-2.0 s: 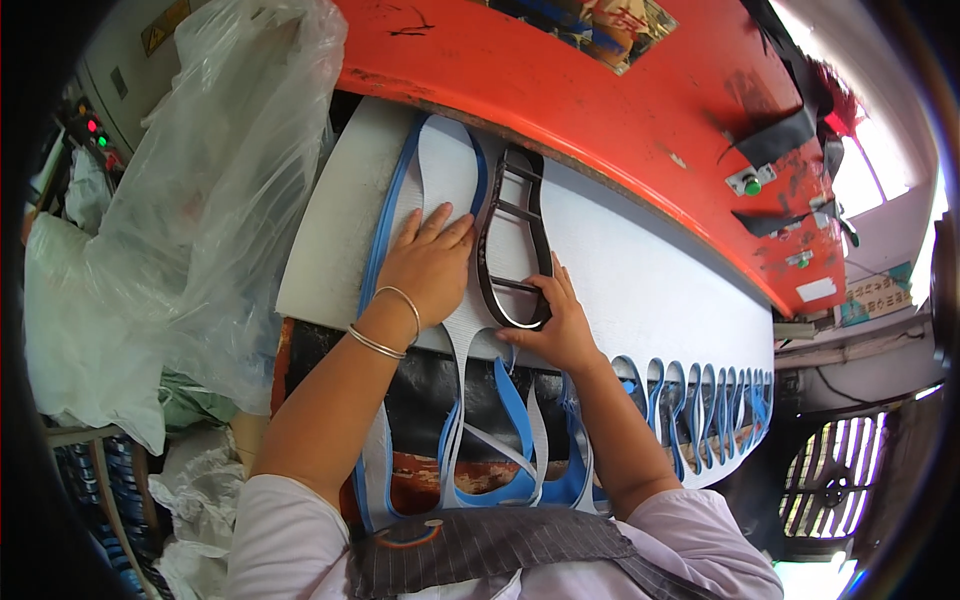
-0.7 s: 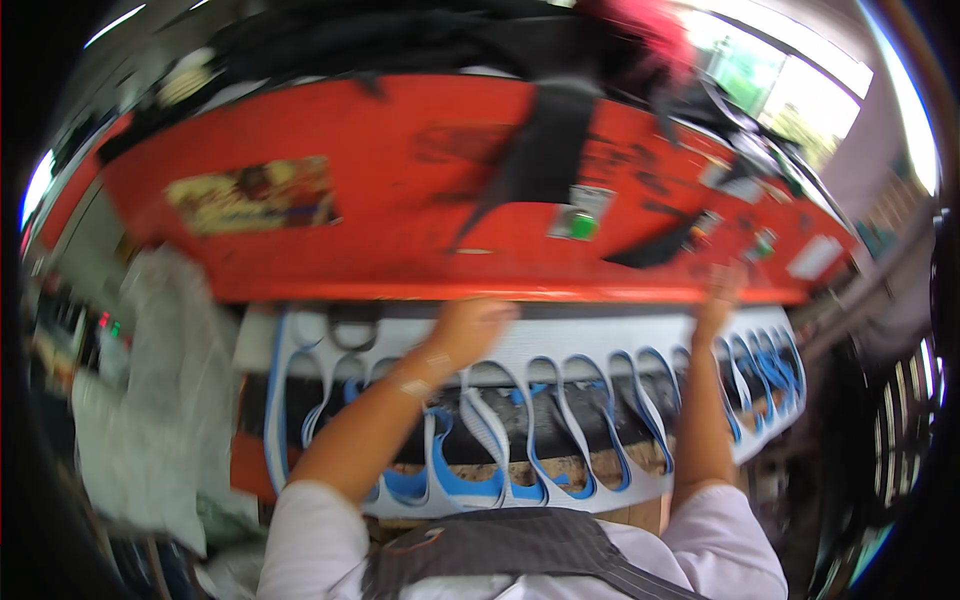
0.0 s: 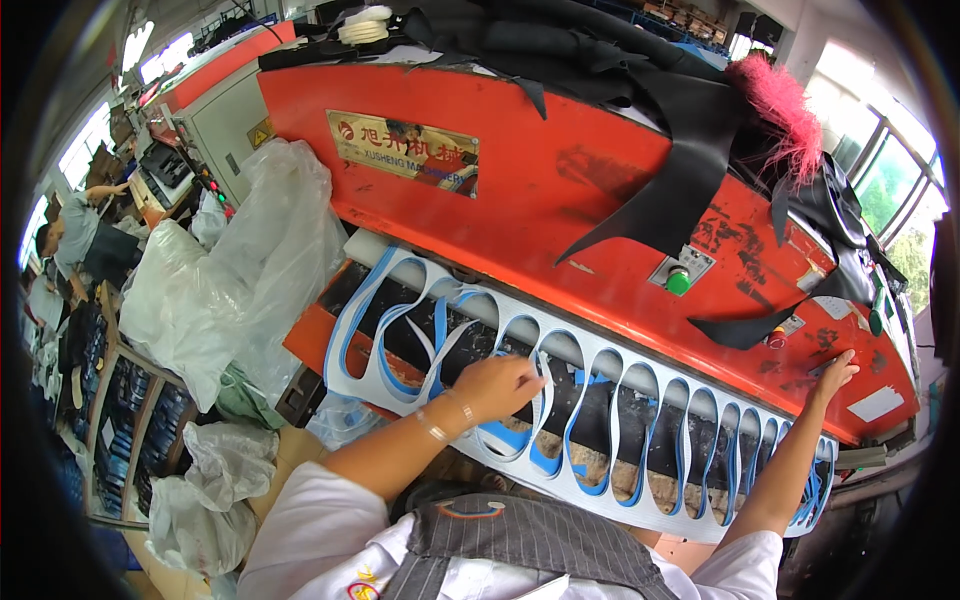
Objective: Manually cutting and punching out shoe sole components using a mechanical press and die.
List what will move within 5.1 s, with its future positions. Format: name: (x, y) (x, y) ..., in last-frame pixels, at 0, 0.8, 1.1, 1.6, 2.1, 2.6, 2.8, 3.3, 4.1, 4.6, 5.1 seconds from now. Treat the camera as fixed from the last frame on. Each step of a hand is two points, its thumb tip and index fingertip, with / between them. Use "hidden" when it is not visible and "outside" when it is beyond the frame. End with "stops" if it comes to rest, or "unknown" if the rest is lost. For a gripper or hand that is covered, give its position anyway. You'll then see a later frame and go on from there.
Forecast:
black metal sole-shaped cutting die: (466, 274) (466, 274) (460, 297) (444, 322) (437, 325) (450, 271) (458, 271) (567, 248) (490, 275) (492, 275) (494, 291)
white and blue foam sheet: (578, 382) (546, 379) (567, 382) stops
large off-white cutting board: (578, 348) (573, 318) (564, 339) stops
left hand: (549, 385)/(531, 387) (519, 487)/(508, 478) (460, 369)/(464, 362) (441, 400)/(439, 396) (435, 408)/(430, 395) (443, 331)/(431, 290) (442, 334)/(430, 279) (472, 289)/(465, 275) (473, 249)/(490, 243) (472, 247)/(490, 240) (482, 270)/(491, 259)
right hand: (852, 348)/(856, 366) (524, 317)/(524, 297) (473, 361)/(470, 349) (454, 401)/(449, 396) (465, 395)/(459, 380) (464, 281)/(445, 260) (454, 267)/(445, 258) (565, 228)/(570, 220) (467, 345)/(502, 302) (472, 336)/(497, 303) (580, 351)/(627, 300)

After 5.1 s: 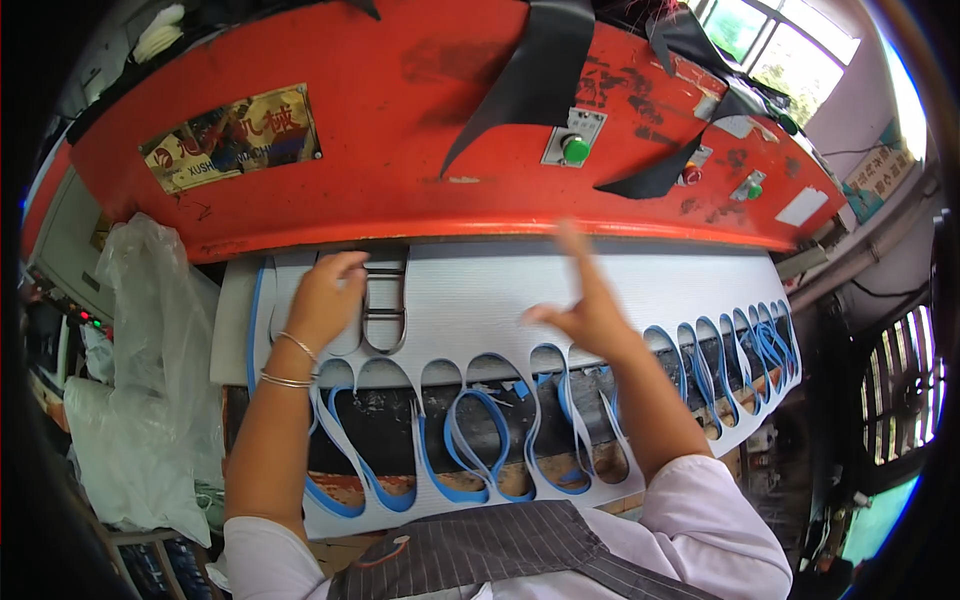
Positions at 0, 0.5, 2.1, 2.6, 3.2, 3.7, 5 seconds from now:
black metal sole-shaped cutting die: (386, 297) (386, 297) (421, 289) (408, 326) (388, 329) (409, 308) (452, 316)
left hand: (367, 279)/(371, 260) (683, 214)/(665, 222) (445, 384)/(440, 376) (453, 424)/(445, 421) (416, 418)/(401, 401) (432, 400)/(392, 346) (416, 361)/(425, 337)
right hand: (531, 318)/(560, 234) (796, 195)/(801, 207) (460, 373)/(451, 371) (463, 412)/(459, 413) (414, 336)/(385, 324) (404, 322)/(397, 317) (469, 402)/(482, 351)

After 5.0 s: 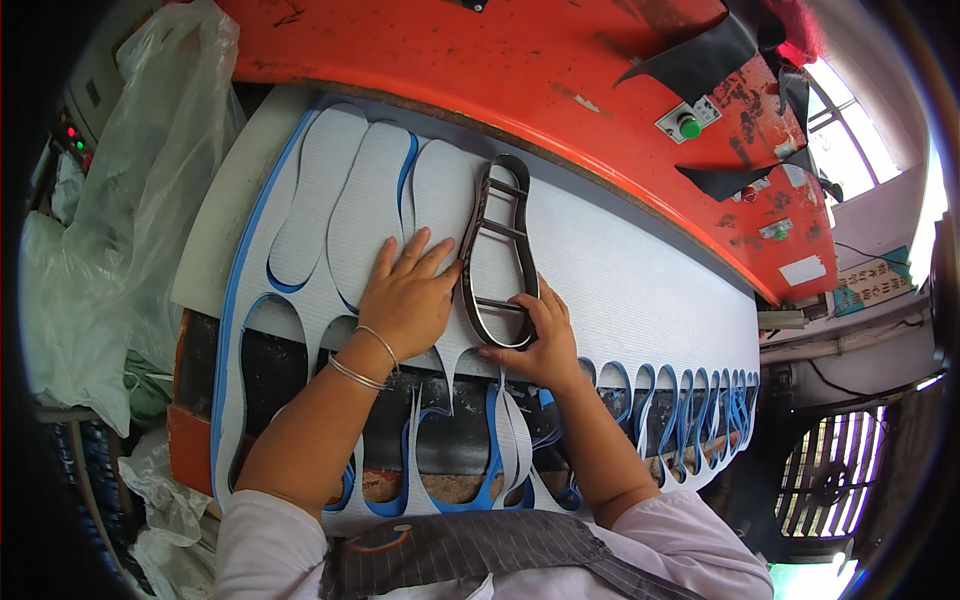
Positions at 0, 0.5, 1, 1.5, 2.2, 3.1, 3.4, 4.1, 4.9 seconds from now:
black metal sole-shaped cutting die: (501, 252) (488, 247) (552, 244) hidden hidden (516, 239) (505, 252) (651, 209) (564, 244)
white and blue foam sheet: (533, 330) (570, 332) (631, 348) (631, 348) (556, 319) (524, 317) stops
large off-white cutting board: (518, 270) (577, 284) (632, 302) (586, 265) (543, 231) (513, 259) stops
left hand: (441, 293)/(456, 267) (414, 274)/(426, 248) (680, 279)/(672, 269) (665, 291)/(633, 299) (602, 391)/(570, 395) (493, 330)/(490, 321) (497, 347)/(489, 334) (531, 247)/(510, 225) (493, 189)/(506, 173)
right hand: (486, 353)/(515, 300) (468, 333)/(495, 278) (806, 283)/(810, 283) (777, 293)/(795, 287) (613, 427)/(620, 400) (522, 314)/(521, 308) (494, 253)/(456, 213) (646, 172)/(645, 174) (525, 340)/(554, 279)

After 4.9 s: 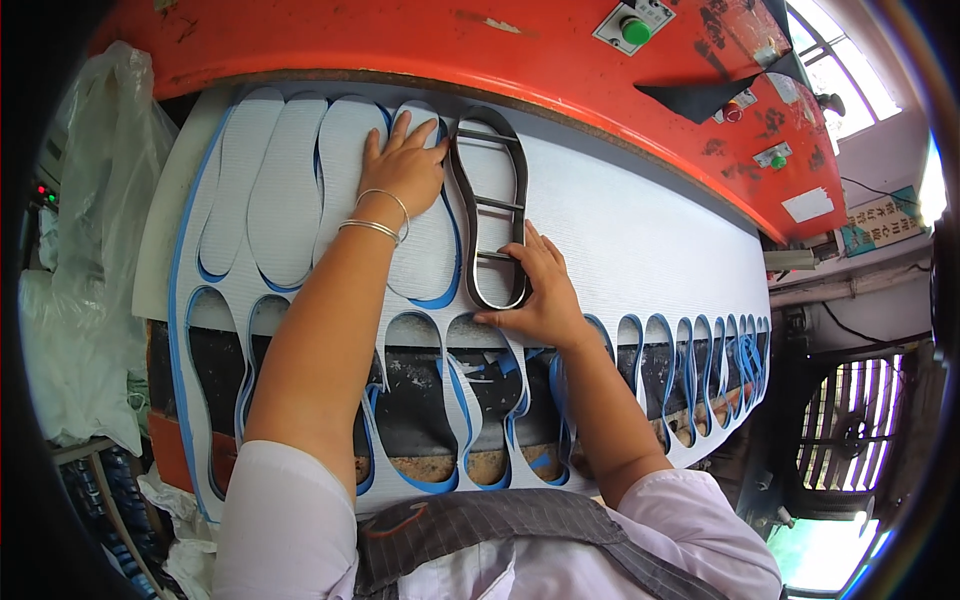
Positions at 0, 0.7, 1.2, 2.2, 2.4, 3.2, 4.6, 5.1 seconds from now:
black metal sole-shaped cutting die: (492, 207) (613, 276) (613, 276) (613, 276) (613, 276) (586, 379) (575, 250) (586, 255)
white and blue foam sheet: (510, 300) (510, 300) (510, 300) (512, 278) (513, 285) (504, 295) stops
large off-white cutting board: (487, 240) (487, 240) (487, 240) (513, 205) (524, 214) (504, 244) stops
left hand: (430, 161)/(444, 141) (436, 192)/(431, 179) (737, 161)/(723, 165) (589, 407)/(557, 408) (589, 443)/(557, 432) (556, 401)/(553, 390) (507, 205)/(512, 175) (511, 257)/(518, 221)
right hand: (482, 319)/(507, 248) (664, 252)/(703, 202) (823, 206)/(827, 216) (623, 423)/(632, 397) (665, 451)/(649, 424) (579, 385)/(585, 376) (573, 206)/(572, 204) (555, 336)/(576, 256)

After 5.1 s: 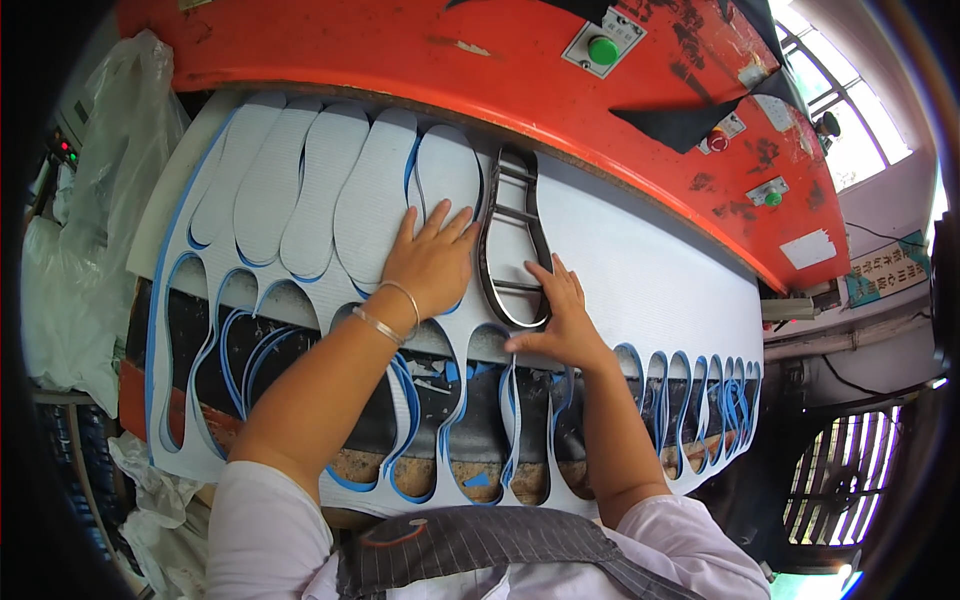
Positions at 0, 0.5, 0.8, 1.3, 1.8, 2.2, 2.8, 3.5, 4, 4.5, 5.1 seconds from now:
black metal sole-shaped cutting die: (514, 237) (510, 235) (520, 242) (476, 145) (520, 189) (553, 224) (593, 271) (519, 228) (510, 228) (650, 252) (622, 261)
white and blue foam sheet: (487, 307) (481, 319) (496, 330) (569, 301) (569, 301) (492, 293) (495, 321) stops
large off-white cutting board: (480, 247) (474, 259) (482, 273) (469, 270) stops
left hand: (462, 257)/(474, 223) (448, 265)/(457, 232) (444, 254)/(449, 224) (695, 146)/(663, 162) (555, 327)/(520, 338) (551, 354)/(526, 360) (569, 339)/(557, 326) (504, 346)/(496, 331) (496, 331)/(467, 236) (514, 249)/(490, 229) (473, 193)/(475, 168)
right hand: (505, 346)/(533, 262) (495, 329)/(517, 279) (490, 320)/(512, 258) (824, 235)/(823, 244) (683, 314)/(684, 292) (600, 395)/(614, 367) (599, 350)/(598, 311) (521, 274)/(501, 248) (477, 224)/(468, 210) (655, 237)/(662, 231) (569, 357)/(588, 297)

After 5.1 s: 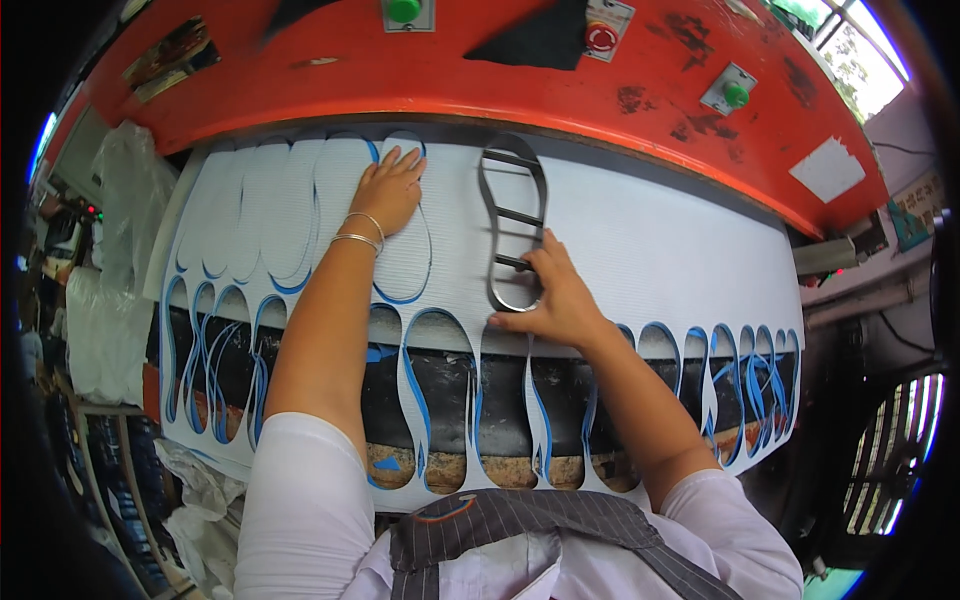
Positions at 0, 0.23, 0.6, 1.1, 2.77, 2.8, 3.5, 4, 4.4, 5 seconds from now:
black metal sole-shaped cutting die: (514, 222) (467, 224) (461, 223) (468, 228) hidden hidden (474, 195) (434, 230) (452, 208) (528, 105)
left hand: (411, 183)/(417, 159) (427, 194)/(436, 170) (438, 189)/(447, 166) (431, 189)/(431, 180) (486, 462)/(447, 458) (499, 470)/(458, 464) (475, 340)/(450, 341) (448, 324)/(439, 322) (450, 303)/(444, 296) (457, 216)/(434, 200)
right hand: (498, 324)/(524, 262) (463, 320)/(485, 255) (471, 320)/(495, 257) (464, 313)/(486, 252) (624, 477)/(643, 440) (622, 477)/(646, 441) (574, 364)/(579, 339) (457, 328)/(458, 318) (444, 237)/(439, 223) (563, 106)/(573, 100)

